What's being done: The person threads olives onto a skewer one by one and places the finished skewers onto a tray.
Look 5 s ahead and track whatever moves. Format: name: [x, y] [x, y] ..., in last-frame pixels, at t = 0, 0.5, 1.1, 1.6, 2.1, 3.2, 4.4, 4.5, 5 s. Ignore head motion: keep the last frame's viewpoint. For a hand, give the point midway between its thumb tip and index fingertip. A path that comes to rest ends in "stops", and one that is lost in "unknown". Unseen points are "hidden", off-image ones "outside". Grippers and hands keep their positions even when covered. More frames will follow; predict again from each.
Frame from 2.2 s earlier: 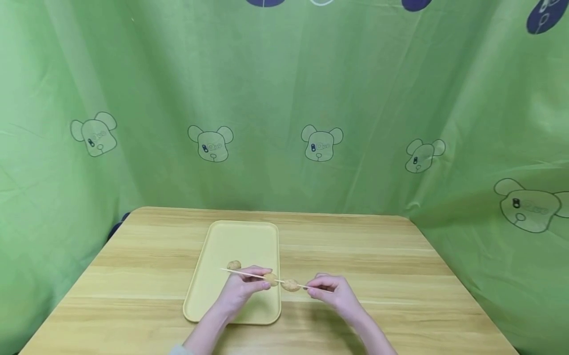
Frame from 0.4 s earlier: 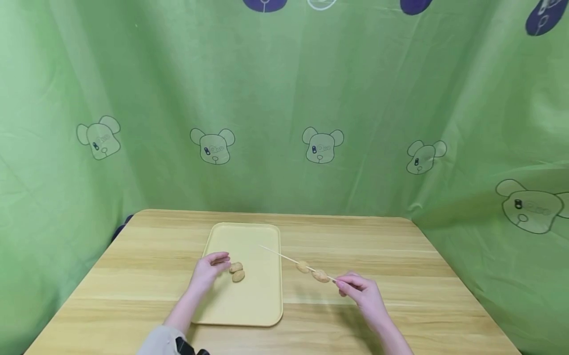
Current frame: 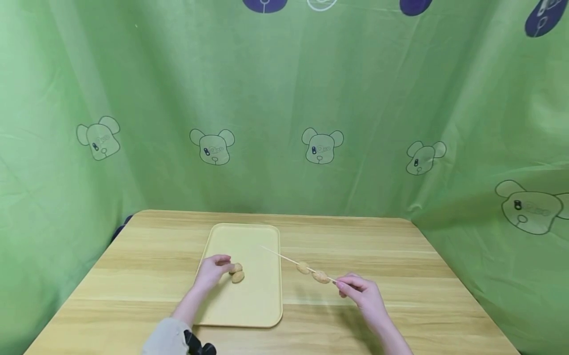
wooden skewer: [308, 268] [308, 270] [310, 271] [310, 272] [311, 281] [309, 285] [303, 286] stops
tan olive: [321, 277] [321, 278] [322, 280] [323, 281] [324, 288] [324, 292] [318, 293] stops
tan olive: [303, 268] [303, 269] [304, 271] [305, 272] [305, 282] [305, 286] [299, 287] stops
tan olive: [236, 268] [236, 267] [235, 266] [241, 264] [249, 266] [251, 270] [255, 273] [256, 273] [261, 277]
left hand: [249, 259] [248, 263] [249, 261] [255, 260] [264, 264] [268, 267] [271, 272] [271, 273] [275, 277]
right hand: [349, 282] [348, 282] [349, 284] [350, 284] [352, 290] [352, 293] [345, 294] stops

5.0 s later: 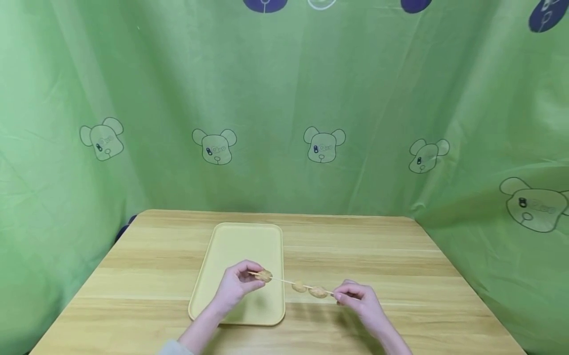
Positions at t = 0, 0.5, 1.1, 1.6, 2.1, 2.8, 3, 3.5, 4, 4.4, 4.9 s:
wooden skewer: [304, 286] [299, 285] [293, 284] [290, 284] [291, 281] [305, 278] [308, 278] stops
tan olive: [318, 293] [314, 292] [307, 290] [304, 291] [305, 287] [317, 285] [321, 286] stops
tan olive: [300, 287] [295, 287] [287, 285] [285, 285] [286, 282] [299, 277] [303, 278] stops
tan olive: [263, 276] [265, 277] [268, 279] [269, 279] [270, 276] [284, 271] [287, 271] stops
left hand: [278, 276] [279, 276] [282, 279] [282, 279] [280, 271] [255, 265] [255, 266] [258, 270] [258, 271] [257, 268] [265, 268]
right hand: [346, 294] [342, 292] [335, 290] [332, 291] [333, 290] [345, 289] [349, 290] stops

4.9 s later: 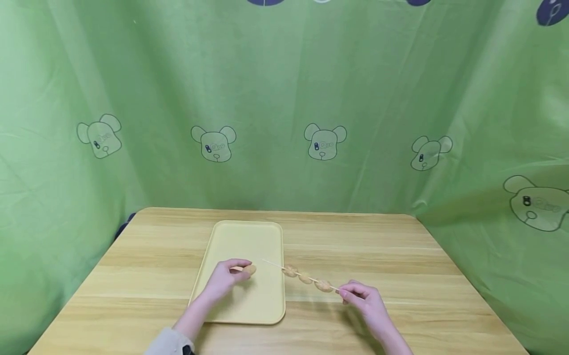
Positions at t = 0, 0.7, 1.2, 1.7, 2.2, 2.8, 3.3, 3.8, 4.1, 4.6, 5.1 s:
wooden skewer: [312, 279] [313, 284] [316, 284] [316, 285] [316, 286] [316, 289] [314, 291] [312, 292] stops
tan olive: [324, 286] [325, 290] [328, 291] [330, 292] [329, 292] [329, 296] [328, 297] [326, 298] stops
tan olive: [306, 278] [306, 283] [310, 284] [311, 285] [310, 285] [310, 289] [309, 291] [307, 292] stops
tan olive: [290, 271] [290, 276] [294, 277] [296, 278] [295, 279] [295, 282] [293, 284] stops
tan olive: [249, 269] [254, 273] [254, 274] [254, 274] [254, 275] [255, 276] stops
left hand: [265, 267] [270, 272] [271, 273] [273, 272] [271, 272] [270, 273] [272, 276] [273, 278] [274, 278] [274, 274] [273, 272]

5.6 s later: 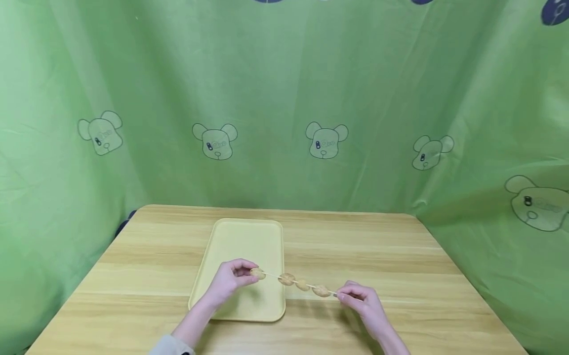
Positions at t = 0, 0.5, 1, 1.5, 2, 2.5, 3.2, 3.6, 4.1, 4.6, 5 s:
wooden skewer: [308, 285] [303, 286] [300, 285] [295, 283] [282, 283] [263, 284] [258, 266] [255, 255] [250, 264] [248, 266] [245, 266]
tan olive: [321, 291] [318, 292] [313, 291] [308, 290] [294, 292] [270, 294] [260, 273] [257, 261] [251, 267] [248, 268] [245, 270]
tan olive: [302, 285] [299, 285] [295, 285] [290, 283] [277, 282] [257, 279] [252, 258] [253, 246] [249, 254] stops
tan olive: [286, 279] [283, 280] [278, 280] [274, 277] [262, 274] [246, 268] [247, 245] [249, 235] [248, 245] stops
tan olive: [258, 273] [259, 275] [260, 276] [256, 273] [245, 266] [234, 255] [239, 233] [244, 222] [245, 234] [248, 236] [249, 236]
left hand: [272, 273] [273, 274] [273, 275] [270, 271] [259, 262] [245, 252] [227, 258] [217, 270] [217, 286] [217, 290] [216, 290]
right hand: [350, 294] [346, 293] [342, 293] [338, 292] [323, 295] [299, 307] [282, 289] [273, 278] [264, 281] [258, 279] [254, 282]

